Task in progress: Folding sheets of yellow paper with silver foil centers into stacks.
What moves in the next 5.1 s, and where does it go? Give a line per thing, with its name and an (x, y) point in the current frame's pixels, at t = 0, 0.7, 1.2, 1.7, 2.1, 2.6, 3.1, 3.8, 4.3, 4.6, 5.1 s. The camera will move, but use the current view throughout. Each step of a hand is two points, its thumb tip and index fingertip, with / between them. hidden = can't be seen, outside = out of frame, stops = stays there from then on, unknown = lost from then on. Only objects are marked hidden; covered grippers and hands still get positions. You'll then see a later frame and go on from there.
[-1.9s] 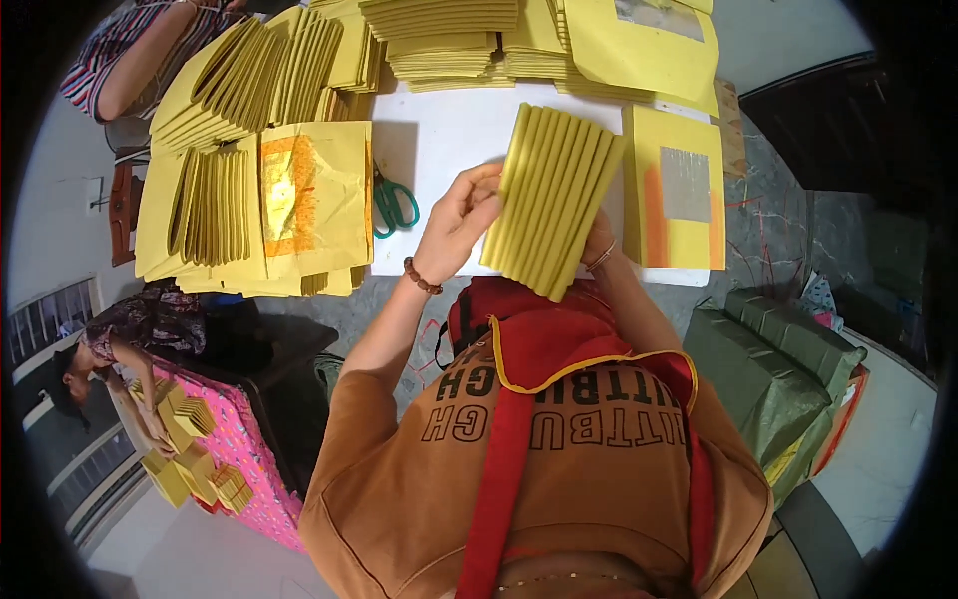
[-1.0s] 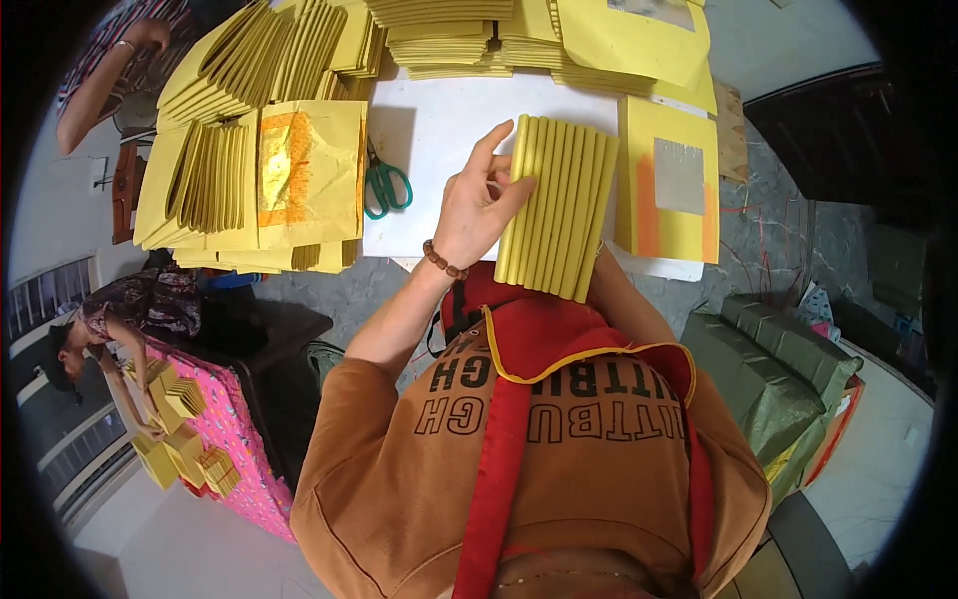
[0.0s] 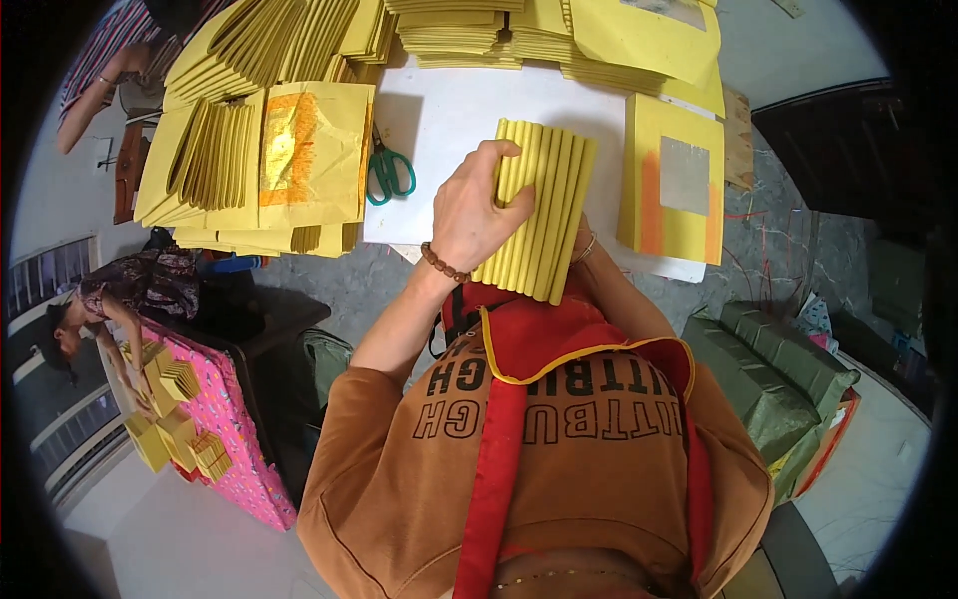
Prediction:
bundle of folded yellow papers: (536, 210) (539, 210) (548, 218) (543, 204) (535, 170) (535, 178) (521, 183) (512, 173) (515, 175) (522, 181) (534, 177)
left hand: (520, 185)/(506, 152) (516, 189)/(501, 148) (526, 200)/(512, 157) (527, 198)/(490, 123) (520, 238)/(465, 114) (510, 247)/(477, 112) (510, 213)/(542, 122) (476, 187)/(452, 108) (486, 196)/(474, 143) (487, 191)/(479, 143) (440, 157)/(463, 127)
right hand: (554, 191)/(518, 187) (556, 192)/(519, 189) (555, 198)/(524, 188) (569, 206)/(532, 180) (535, 213)/(563, 154) (531, 215)/(557, 157) (515, 214)/(541, 152) (552, 225)/(601, 138) (547, 207)/(580, 151) (552, 206)/(576, 160) (578, 188)/(570, 161)

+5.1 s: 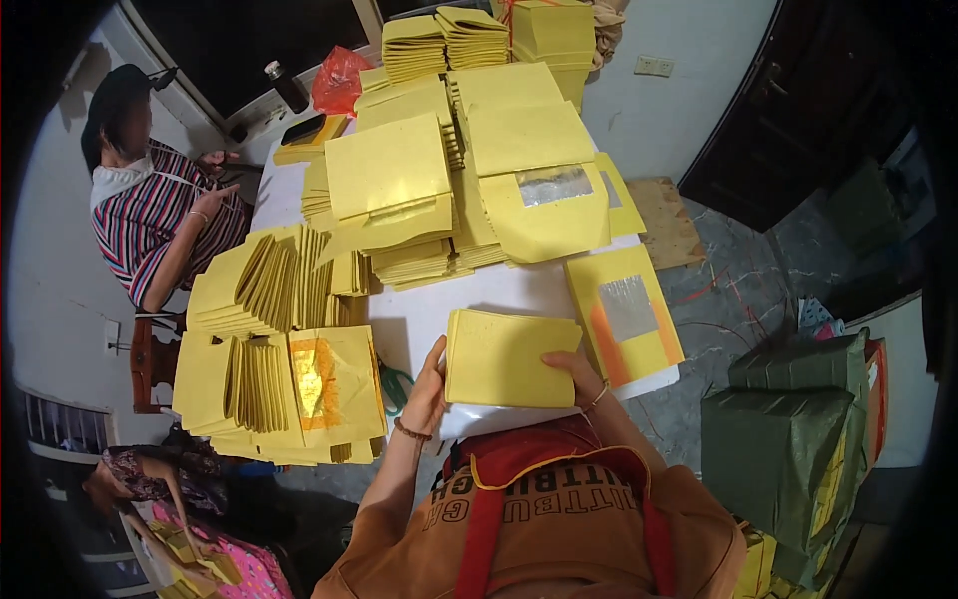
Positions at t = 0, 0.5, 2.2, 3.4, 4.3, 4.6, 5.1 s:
bundle of folded yellow papers: (510, 358) (584, 339) (381, 89) (396, 84) stops
stack of folded yellow papers with silver foil: (543, 207) (543, 207) (543, 207) (543, 207) (515, 170) stops
stack of folded yellow papers: (388, 183) (388, 183) (388, 183) (388, 183) (388, 183) (388, 183) (398, 199)
left hand: (433, 370)/(443, 337) (545, 385)/(473, 319) (353, 90)/(368, 96) (352, 49)/(334, 48) (530, 210)/(523, 174) (463, 282)/(462, 272) (436, 202)/(417, 167)
right hand: (544, 357)/(532, 337) (627, 352)/(610, 320) (612, 214)/(604, 209) (608, 246)/(577, 253) (531, 180)/(521, 155) stops

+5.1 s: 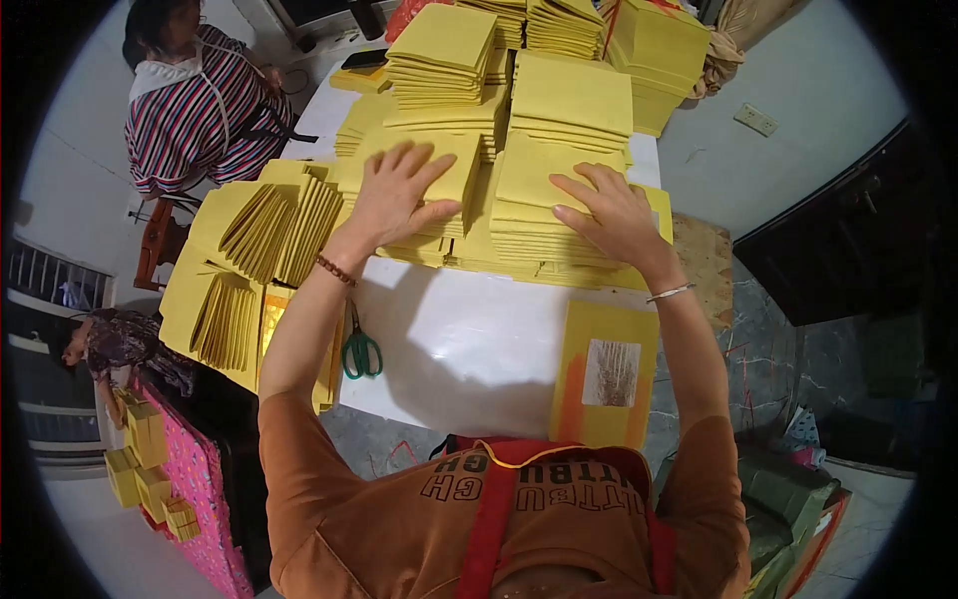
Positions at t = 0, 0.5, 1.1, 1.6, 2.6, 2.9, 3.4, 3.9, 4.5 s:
stack of folded yellow papers with silver foil: (561, 192) (555, 191) (555, 191) (551, 188) (560, 191) (556, 192) (554, 194) (562, 195) (547, 211)
left hand: (451, 201)/(445, 155) (460, 208)/(453, 159) (385, 169)/(362, 135) (383, 169)/(387, 159) (498, 237)/(528, 177) (506, 237)/(522, 187) (508, 248)/(525, 188) (512, 251)/(542, 184) (554, 363)/(547, 339)
right hand: (560, 215)/(560, 182) (556, 208)/(557, 173) (599, 199)/(601, 169) (605, 182)/(603, 155) (583, 202)/(573, 191) (584, 203)/(578, 186) (613, 189)/(602, 172) (647, 192)/(625, 175) (683, 367)/(663, 350)

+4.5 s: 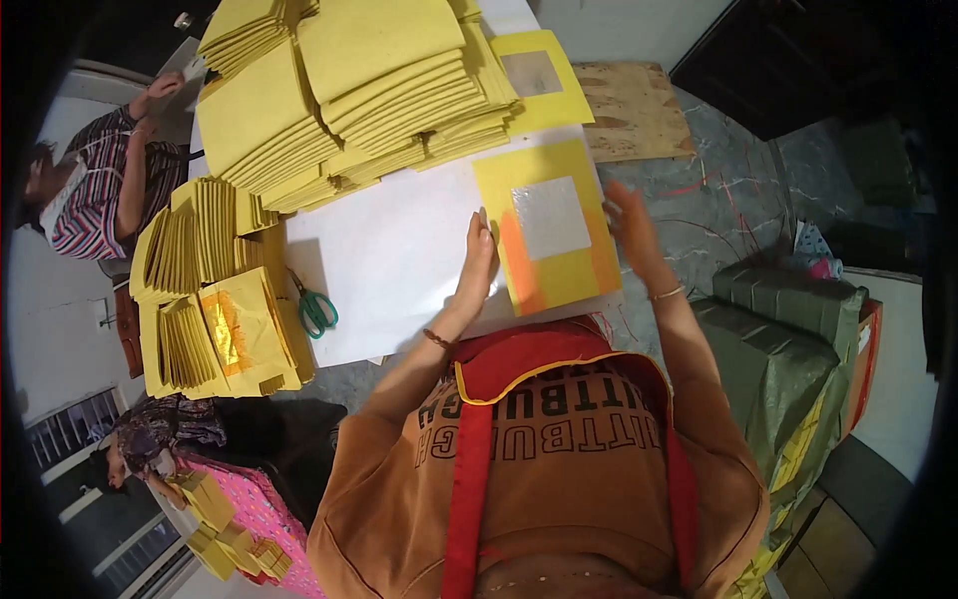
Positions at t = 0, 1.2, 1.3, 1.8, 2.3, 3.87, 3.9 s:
left hand: (484, 232)/(475, 214) (551, 299)/(555, 282) (551, 299)/(552, 287) (547, 299)/(545, 302) (551, 308)/(556, 292) (543, 275)/(544, 274) (543, 276)/(543, 274)
right hand: (635, 189)/(609, 182) (598, 230)/(582, 225) (613, 217)/(589, 212) (620, 214)/(592, 202) (617, 227)/(594, 217) (618, 235)/(594, 247) (618, 235)/(594, 247)

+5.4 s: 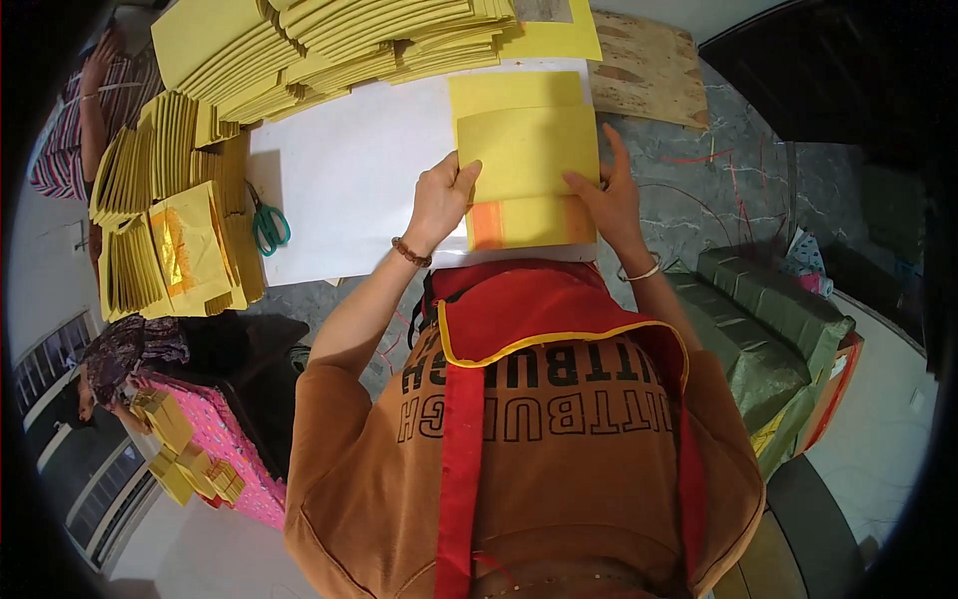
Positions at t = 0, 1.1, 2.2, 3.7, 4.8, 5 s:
yellow paper sheet with silver foil: (528, 172) (526, 164) (485, 148) (393, 177) stops
yellow paper sheet with silver foil: (516, 90) (516, 90) (516, 90) (525, 155) stops
left hand: (475, 162)/(476, 165) (531, 232)/(537, 178) (476, 179)/(492, 133) (507, 218)/(504, 214) (502, 205)/(501, 201) (492, 225)/(502, 193)
right hand: (570, 175)/(588, 140) (555, 179)/(605, 136) (568, 189)/(606, 150) (597, 173)/(581, 174) (585, 192)/(579, 182) (578, 193)/(579, 182)

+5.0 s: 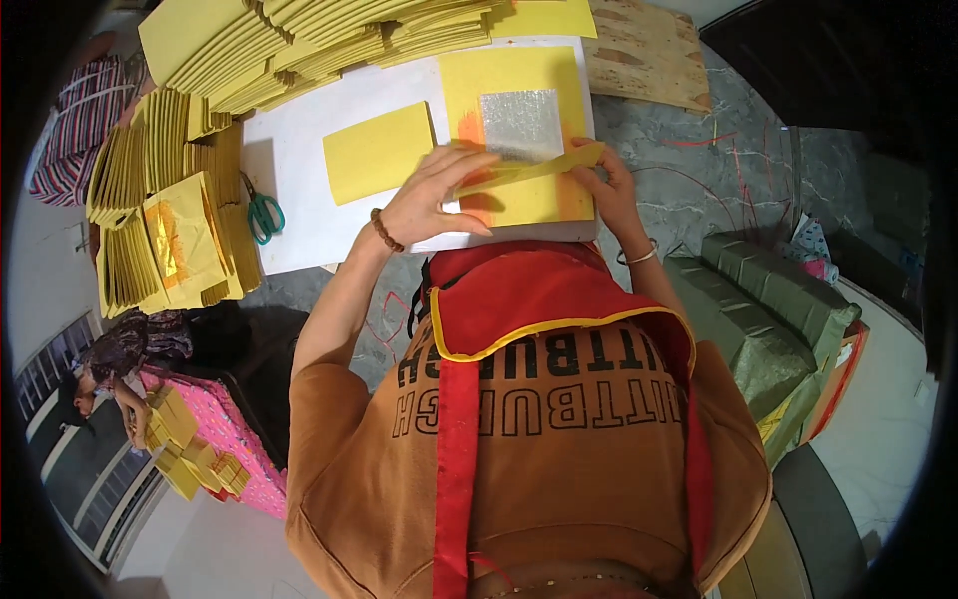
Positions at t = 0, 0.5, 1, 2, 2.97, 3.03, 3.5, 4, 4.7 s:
yellow paper sheet with silver foil: (518, 132) (524, 167) (520, 156) (518, 151) (372, 145) stops
left hand: (484, 204)/(494, 171) (465, 215)/(481, 197) (468, 155)/(459, 171) (520, 220)/(519, 160) (373, 177)/(376, 141) (379, 184)/(383, 150) (400, 189)/(396, 158) (498, 237)/(511, 191) (505, 223)/(512, 195)
right hand: (575, 172)/(575, 161) (573, 205)/(567, 191) (564, 159)/(573, 128) (556, 162)/(596, 125) (584, 205)/(558, 190) (585, 250)/(570, 246) outside (599, 153)/(566, 120) (585, 168)/(564, 156)

